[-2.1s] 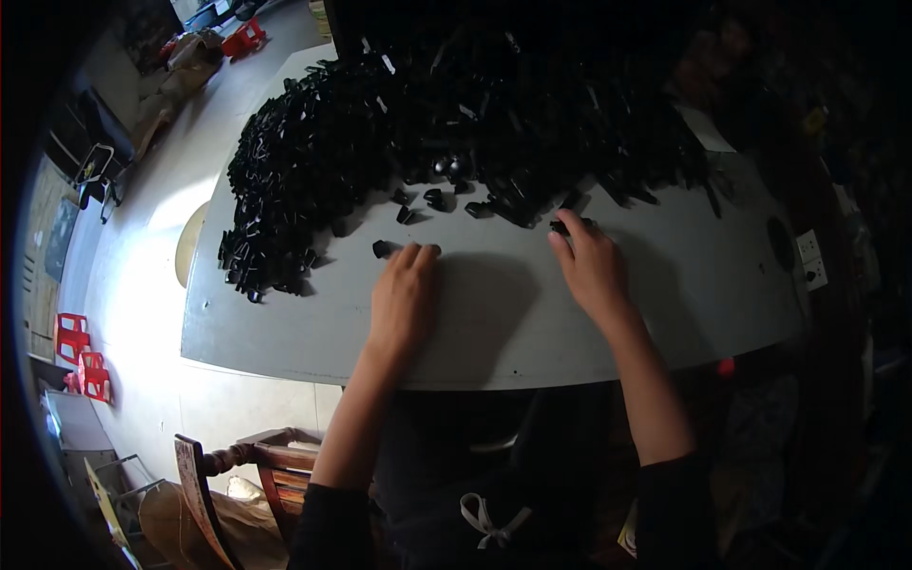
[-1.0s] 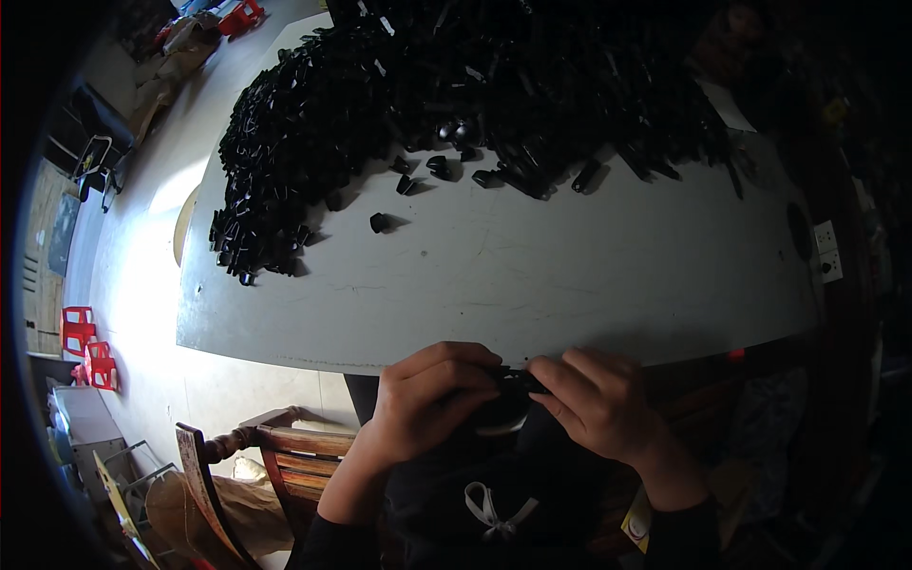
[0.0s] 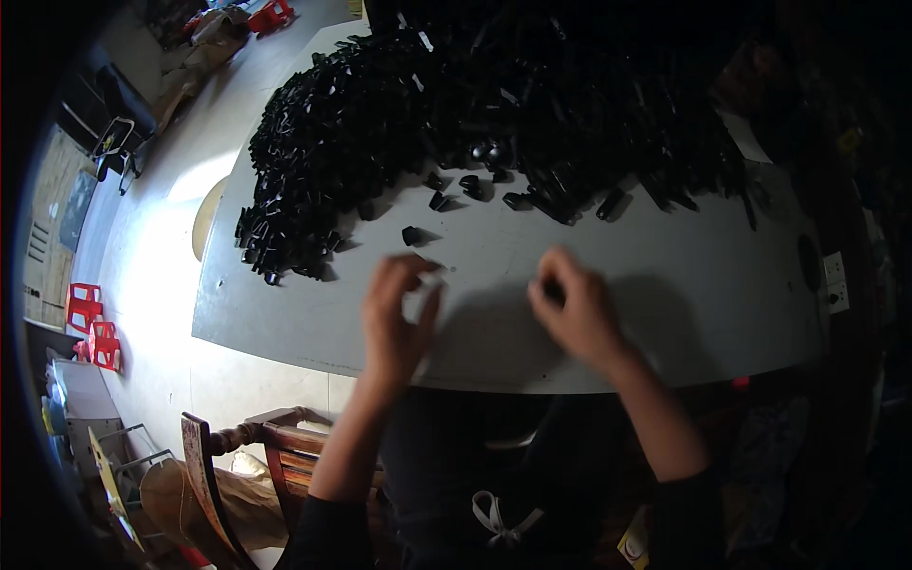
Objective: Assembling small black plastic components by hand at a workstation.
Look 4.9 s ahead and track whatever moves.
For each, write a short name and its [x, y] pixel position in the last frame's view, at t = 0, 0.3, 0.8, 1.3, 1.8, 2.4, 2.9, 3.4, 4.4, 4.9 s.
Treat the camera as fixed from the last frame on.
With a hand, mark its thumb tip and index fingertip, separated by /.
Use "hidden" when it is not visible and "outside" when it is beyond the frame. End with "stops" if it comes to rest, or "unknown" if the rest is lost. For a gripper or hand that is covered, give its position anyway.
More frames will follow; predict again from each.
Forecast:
small black plastic cap: [412, 237] [423, 241] [487, 350] [505, 386] hidden hidden hidden hidden hidden hidden
long black plastic clip piece: [549, 208] [554, 219] [557, 349] [535, 391] hidden hidden hidden hidden hidden hidden
small black plastic cap: [513, 201] [513, 201] [513, 201] [513, 201] [513, 201] [513, 201] [519, 272] [523, 348] hidden hidden
long black plastic clip piece: [610, 204] [610, 204] [610, 204] [610, 204] [610, 204] [610, 204] [625, 241] [579, 366] hidden hidden
small black plastic cap: [439, 201] [439, 201] [439, 201] [439, 201] [439, 201] [439, 201] [439, 201] [439, 201] [439, 201] [446, 184]
bunch of black plastic clips: [553, 289] [556, 226] [575, 383] [561, 423] hidden hidden [621, 257] [591, 379] [582, 242] [575, 196]
left hand: [432, 288]/[433, 267] [419, 250]/[426, 236] [496, 362]/[487, 341] [510, 396]/[506, 374] [484, 383]/[562, 402] [577, 352]/[597, 330] [507, 256]/[515, 245] [499, 366]/[506, 353] [515, 409]/[564, 419] [454, 207]/[452, 190]
right hand: [532, 288]/[544, 281] [541, 218]/[560, 214] [554, 354]/[559, 328] [543, 396]/[549, 373] [505, 436]/[499, 410] [564, 366]/[543, 349] [632, 253]/[637, 239] [555, 375]/[567, 344] [513, 426]/[507, 414] [592, 202]/[579, 163]

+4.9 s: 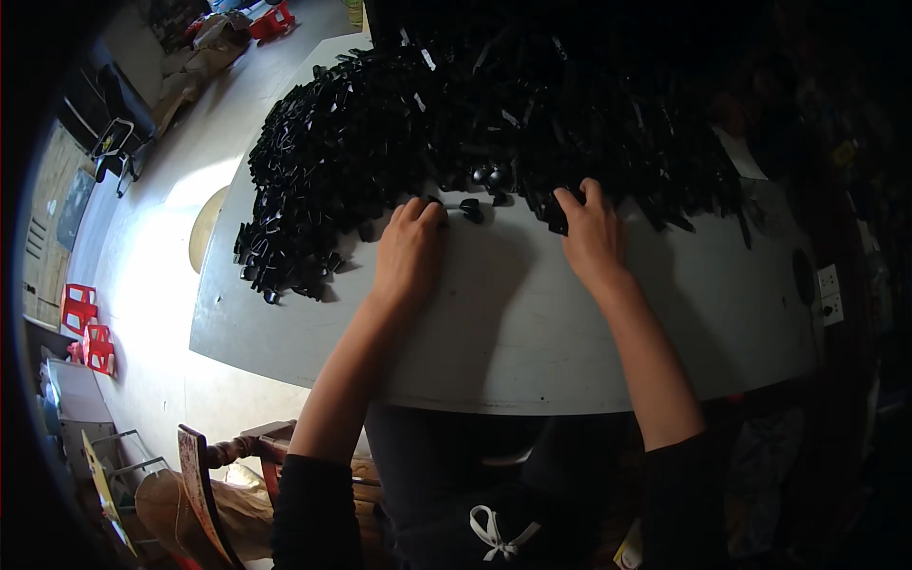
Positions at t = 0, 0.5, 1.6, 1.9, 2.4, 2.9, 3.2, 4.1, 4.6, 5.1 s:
small black plastic cap: [435, 211] hidden hidden [496, 425] hidden hidden hidden hidden hidden hidden
bunch of black plastic clips: [559, 221] [602, 295] [545, 439] [546, 451] [536, 417] [526, 386] [512, 353] [549, 452] [552, 465] [551, 469]
long black plastic clip piece: hidden [493, 331] [493, 331] [493, 331] [493, 331] [493, 331] [490, 334] [505, 413] [511, 422] [509, 423]
left hand: [442, 233]/[441, 217] [480, 378]/[482, 369] [484, 428]/[484, 419] [486, 447]/[481, 440] [484, 464]/[523, 454] [384, 345]/[383, 329] [322, 298]/[318, 294] [475, 429]/[469, 422] [477, 439]/[471, 437] [476, 445]/[470, 443]
right hand: [575, 226]/[563, 189] [586, 287]/[574, 261] [547, 426]/[537, 405] [544, 439]/[534, 413] [512, 471]/[504, 460] [528, 359]/[516, 352] [531, 326]/[517, 324] [519, 441]/[533, 399] [551, 426]/[532, 412] [549, 429]/[524, 416]

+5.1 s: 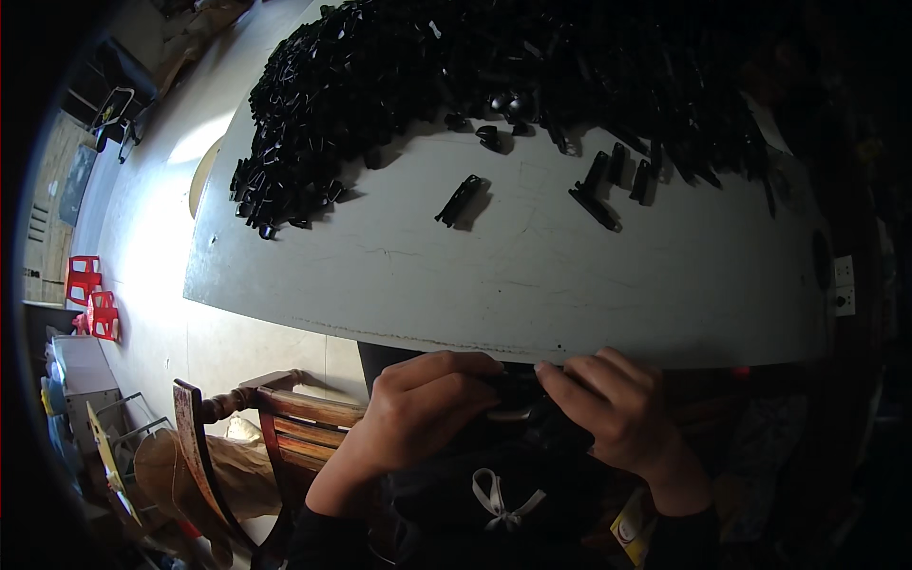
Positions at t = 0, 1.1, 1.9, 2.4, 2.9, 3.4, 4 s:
bunch of black plastic clips: [567, 430] [570, 449] hidden hidden hidden hidden hidden
long black plastic clip piece: [523, 375] [528, 398] hidden hidden hidden hidden hidden
long black plastic clip piece: [459, 199] [459, 199] [459, 199] [459, 199] [550, 202] [611, 207] [608, 280]
left hand: [485, 398]/[479, 395] [491, 416]/[484, 415] [476, 440]/[535, 453] [414, 269]/[422, 242] [514, 89]/[498, 55] [523, 126]/[512, 90] [552, 212]/[547, 169]
right hand: [567, 383]/[542, 367] [558, 417]/[552, 387] [518, 456]/[509, 449] [499, 401]/[502, 370] [536, 253]/[524, 234] [593, 249]/[588, 233] [603, 307]/[620, 273]

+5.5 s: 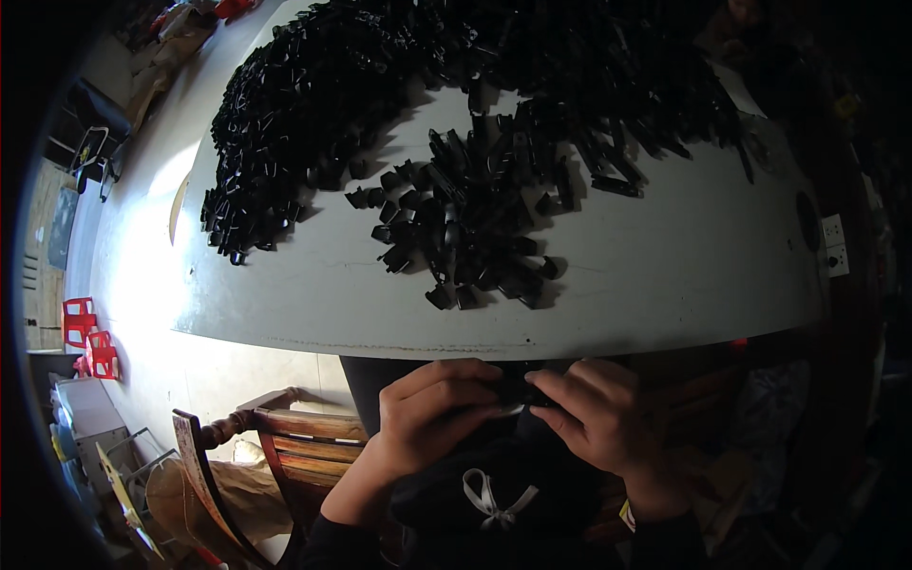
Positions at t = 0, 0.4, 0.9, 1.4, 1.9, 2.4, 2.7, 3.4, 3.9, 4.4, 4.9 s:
long black plastic clip piece: [616, 187] [616, 187] [624, 184] [611, 267] [516, 380] [520, 403] hidden hidden hidden hidden hidden
small black plastic cap: [439, 298] [439, 298] [443, 292] [426, 302] [489, 380] [498, 409] hidden hidden hidden hidden hidden
bunch of black plastic clips: hidden hidden [638, 220] [618, 294] [570, 425] [568, 448] [577, 387] [585, 238] [601, 387] [595, 424] [576, 377]
left hand: [492, 407]/[488, 395] [493, 446]/[524, 443] [447, 307]/[431, 298] [431, 317]/[425, 309] [479, 399]/[479, 391] [490, 436]/[491, 417] [487, 440]/[533, 440] [456, 323]/[456, 297] [484, 379]/[472, 367] [484, 388]/[471, 377] [465, 426]/[505, 419]
right hand: [533, 408]/[536, 377] [496, 453]/[490, 431] [594, 217]/[612, 221] [606, 281]/[618, 251] [530, 403]/[531, 366] [530, 428]/[524, 399] [495, 451]/[487, 439] [543, 241]/[557, 235] [538, 361]/[534, 326] [533, 388]/[531, 359] [509, 442]/[499, 419]

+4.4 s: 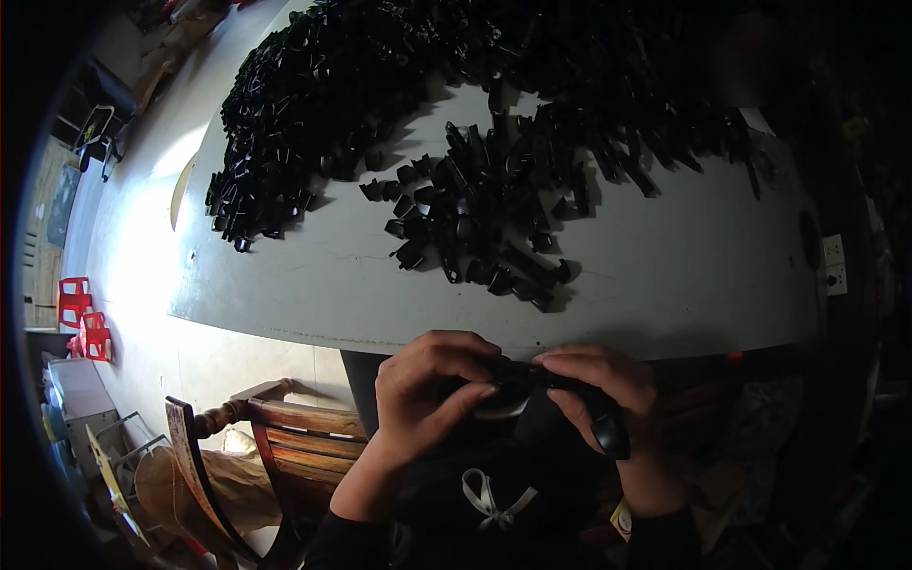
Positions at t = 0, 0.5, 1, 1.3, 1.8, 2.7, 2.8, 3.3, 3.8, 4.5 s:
bunch of black plastic clips: [607, 427] [587, 381] [570, 344] [572, 286] [570, 208] [573, 434] [567, 434] [568, 453] [506, 503] hidden
left hand: [497, 389]/[485, 377] [481, 427]/[517, 421] [509, 323]/[508, 296] [491, 297]/[497, 274] [471, 290]/[482, 274] [489, 391]/[504, 348] [490, 395]/[507, 354] [501, 413]/[519, 374] [500, 441]/[556, 454] [497, 303]/[505, 270]
right hand: [546, 390]/[547, 361] [516, 443]/[508, 420] [567, 330]/[566, 308] [537, 222]/[548, 206] [563, 216]/[574, 194] [547, 398]/[554, 367] [545, 400]/[550, 370] [542, 415]/[551, 388] [501, 453]/[485, 422] [532, 258]/[529, 244]

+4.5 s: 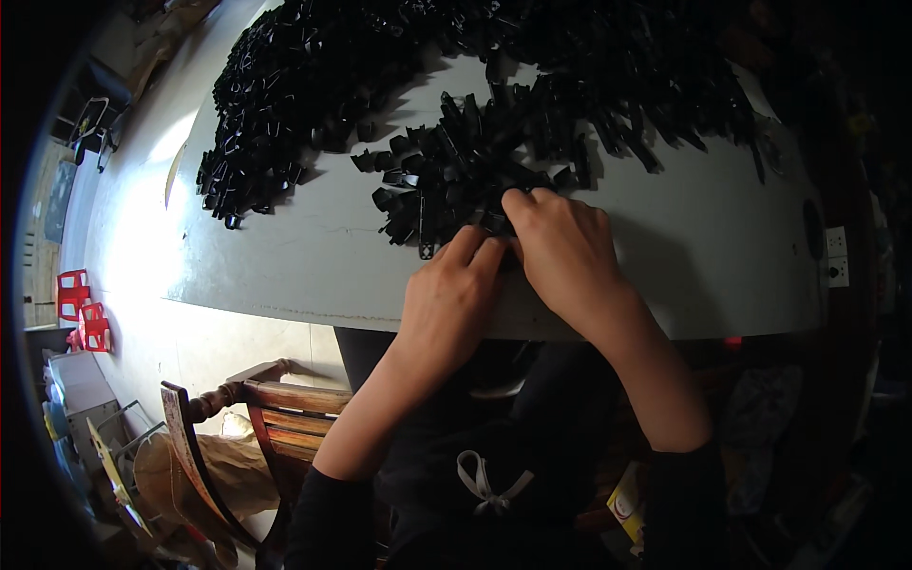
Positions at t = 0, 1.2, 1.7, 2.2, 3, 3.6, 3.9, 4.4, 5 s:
bunch of black plastic clips: hidden [564, 345] hidden hidden [573, 266] [570, 402] [562, 421] [556, 295] [540, 181]
small black plastic cap: hidden [493, 258] [493, 258] [493, 258] [456, 300] [483, 355] [486, 367] hidden hidden
left hand: [490, 279]/[498, 245] [447, 312]/[454, 292] [471, 388]/[455, 363] [470, 417]/[519, 437] [466, 312]/[468, 281] [471, 365]/[464, 353] [469, 386]/[467, 374] [486, 369]/[510, 352] [460, 260]/[464, 245]
right hand: [526, 232]/[523, 218] [539, 344]/[548, 322] [503, 397]/[519, 365] [471, 443]/[467, 415] [547, 269]/[543, 241] [518, 383]/[534, 349] [515, 396]/[522, 362] [500, 372]/[494, 354] [540, 191]/[546, 167]

